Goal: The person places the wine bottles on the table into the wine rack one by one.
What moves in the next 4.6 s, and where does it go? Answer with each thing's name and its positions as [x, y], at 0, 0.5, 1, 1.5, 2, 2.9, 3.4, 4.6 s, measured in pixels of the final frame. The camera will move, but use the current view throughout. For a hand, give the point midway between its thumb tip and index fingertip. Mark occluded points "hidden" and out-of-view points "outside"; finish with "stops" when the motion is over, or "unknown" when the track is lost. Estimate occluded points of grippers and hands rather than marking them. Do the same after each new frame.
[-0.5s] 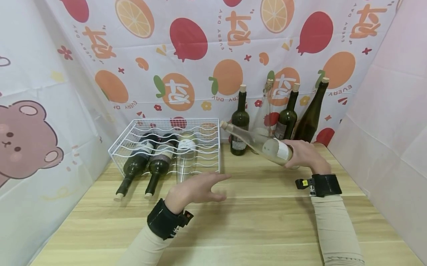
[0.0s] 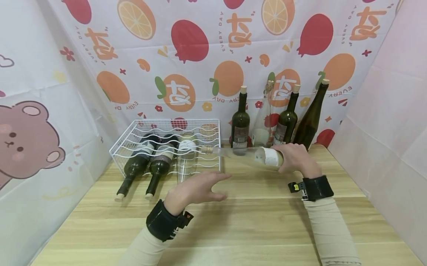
clear glass wine bottle with white label: [252, 155] [243, 167] [239, 178] [239, 182] [231, 182] [211, 178] [193, 179] [186, 177]
left hand: [217, 187] [219, 178] [222, 182] [226, 188] [216, 189] [193, 186] [176, 187] [166, 187]
right hand: [264, 162] [255, 172] [250, 179] [250, 183] [241, 181] [244, 175] stops

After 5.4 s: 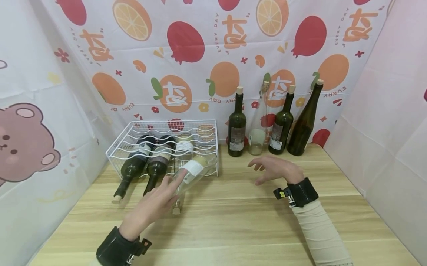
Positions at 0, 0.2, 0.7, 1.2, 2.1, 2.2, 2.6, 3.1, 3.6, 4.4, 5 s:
clear glass wine bottle with white label: [186, 176] [187, 176] [190, 174] [193, 174] [197, 173] [198, 172] [201, 170] [203, 169] [203, 166] stops
left hand: [171, 184] [173, 184] [179, 178] [180, 180] [193, 180] [194, 179] [197, 177] [198, 175] [199, 170] [200, 165] [197, 167]

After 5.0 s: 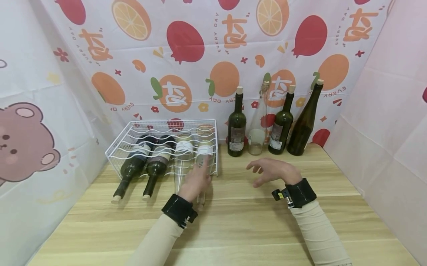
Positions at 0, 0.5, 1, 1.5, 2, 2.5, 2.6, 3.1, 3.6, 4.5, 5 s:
left hand: [197, 167] [194, 169] [191, 173] [190, 174] [192, 173] [194, 173] stops

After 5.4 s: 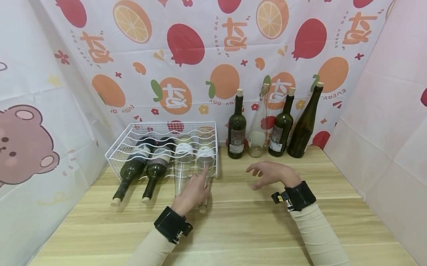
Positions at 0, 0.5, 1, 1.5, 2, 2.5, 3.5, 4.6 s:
left hand: [197, 175] [198, 175] [198, 176] [198, 178] [199, 178] [199, 180] [213, 198] [215, 216]

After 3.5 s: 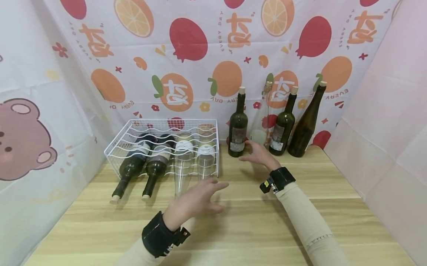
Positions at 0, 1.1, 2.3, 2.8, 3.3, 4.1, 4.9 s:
dark green wine bottle with label: [238, 129] [237, 128] [238, 133] [241, 144] [238, 159] [226, 176] [223, 185]
left hand: [215, 197] [216, 215] [215, 215] [213, 210] [211, 201] [204, 178] [209, 183]
right hand: [232, 150] [223, 143] [228, 148] [241, 157] [244, 167] [240, 180] [237, 185]

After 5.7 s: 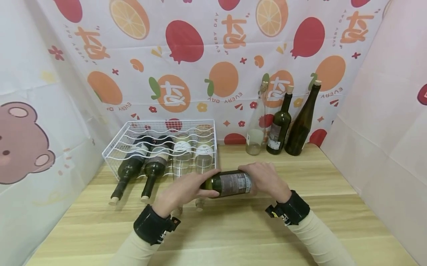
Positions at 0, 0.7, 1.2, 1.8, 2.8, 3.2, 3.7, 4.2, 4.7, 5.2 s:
dark green wine bottle with label: [221, 184] [218, 180] [213, 175] [201, 163] [171, 148] [150, 144] [133, 140] [123, 140] [125, 139] [128, 140]
left hand: [209, 183] [206, 179] [200, 174] [186, 164] [151, 150] [133, 145] [114, 141] [104, 142] [106, 141] [109, 145]
right hand: [234, 185] [233, 179] [237, 170] [238, 170] [234, 192] stops

